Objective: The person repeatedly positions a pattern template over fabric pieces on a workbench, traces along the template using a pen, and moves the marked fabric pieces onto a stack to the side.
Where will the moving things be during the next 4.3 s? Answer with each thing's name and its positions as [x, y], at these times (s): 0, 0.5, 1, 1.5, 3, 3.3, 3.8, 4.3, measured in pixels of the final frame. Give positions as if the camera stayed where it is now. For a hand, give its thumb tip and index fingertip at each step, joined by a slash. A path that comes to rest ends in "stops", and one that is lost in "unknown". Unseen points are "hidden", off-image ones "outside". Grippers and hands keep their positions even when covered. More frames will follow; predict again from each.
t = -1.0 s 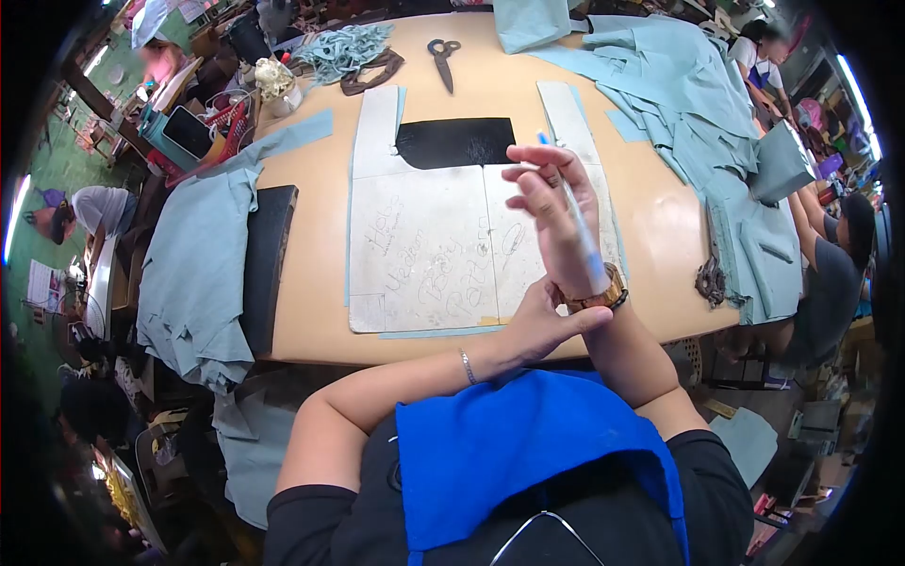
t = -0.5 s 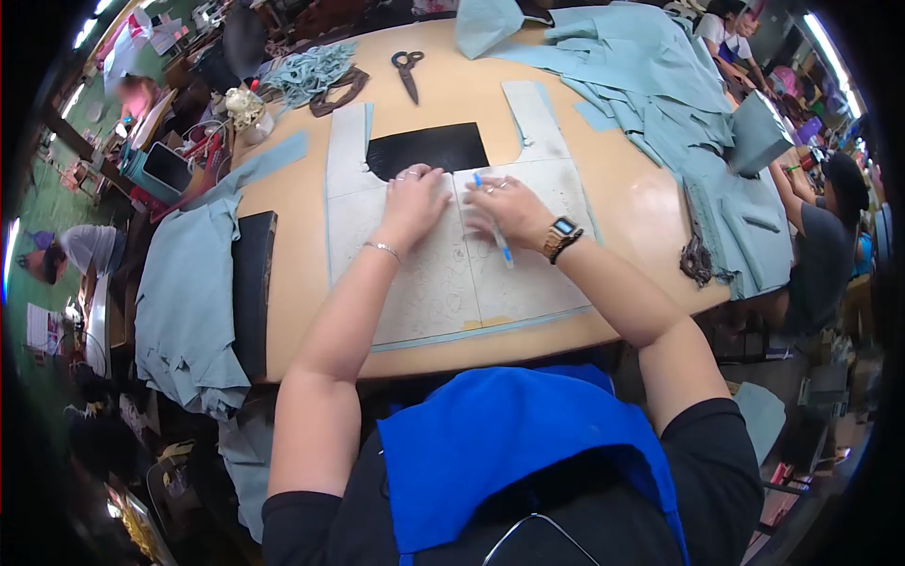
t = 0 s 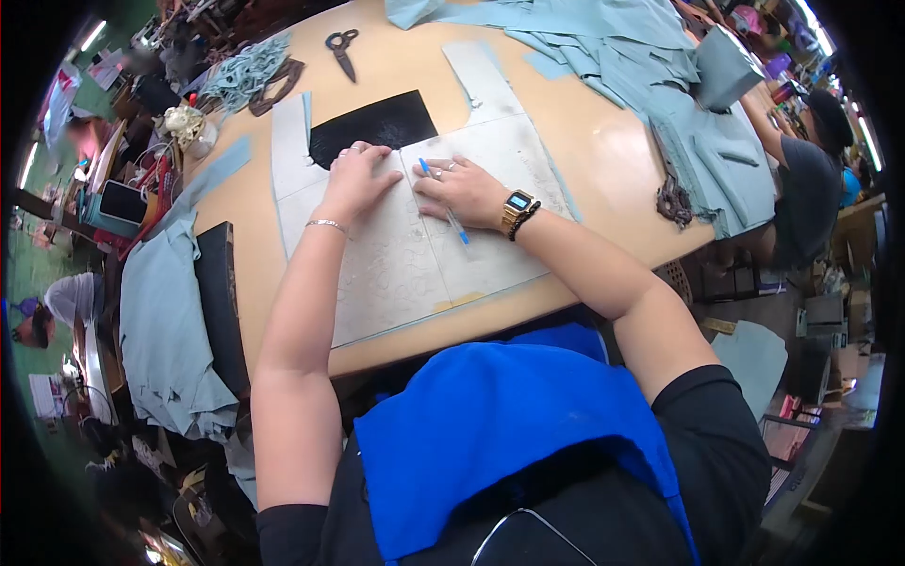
blue-capped ballpoint pen: [445, 204] [444, 205] [442, 210] [441, 201] [432, 136] [416, 118] [517, 97] [510, 99]
left hand: [396, 176]/[385, 153] [397, 176]/[388, 156] [406, 180]/[394, 157] [403, 180]/[391, 156] [380, 202]/[363, 172] [367, 208]/[330, 173] stops
right hand: [424, 212]/[424, 190] [424, 207]/[426, 191] [426, 205]/[427, 191] [422, 199]/[420, 179] [403, 145]/[405, 143] [389, 129]/[390, 128] [489, 102]/[490, 103] [479, 105]/[484, 106]

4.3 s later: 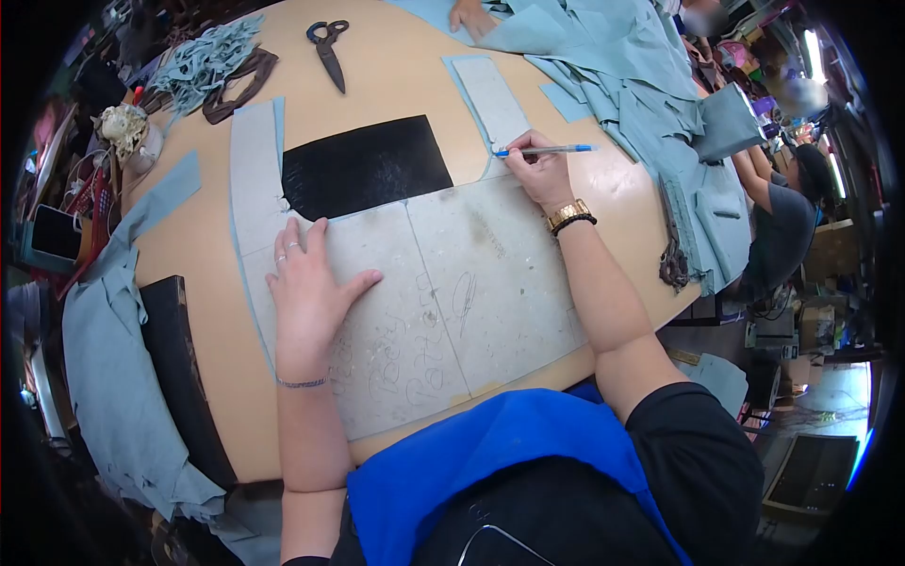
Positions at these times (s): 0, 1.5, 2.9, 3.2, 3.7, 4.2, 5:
blue-capped ballpoint pen: [543, 150] [324, 175] [639, 273] [607, 272] [675, 287] [716, 254] [581, 260]
white cardboard pattern template: [427, 286] [427, 286] [427, 286] [430, 287] [476, 284] [663, 178] [637, 158]
light blue U-cut fabric piece: hidden hidden hidden hidden [257, 271] [427, 303] [227, 553]
left hand: [370, 277]/[317, 223] [358, 278]/[298, 229] [327, 292]/[289, 250] [308, 347]/[252, 321] [312, 347]/[251, 324] [300, 348]/[261, 336] outside
right hand: [504, 150]/[509, 152] [294, 205]/[301, 200] [617, 249]/[605, 243] [582, 267]/[586, 246] [646, 259]/[640, 231] [701, 232]/[725, 221] [557, 256]/[557, 231]

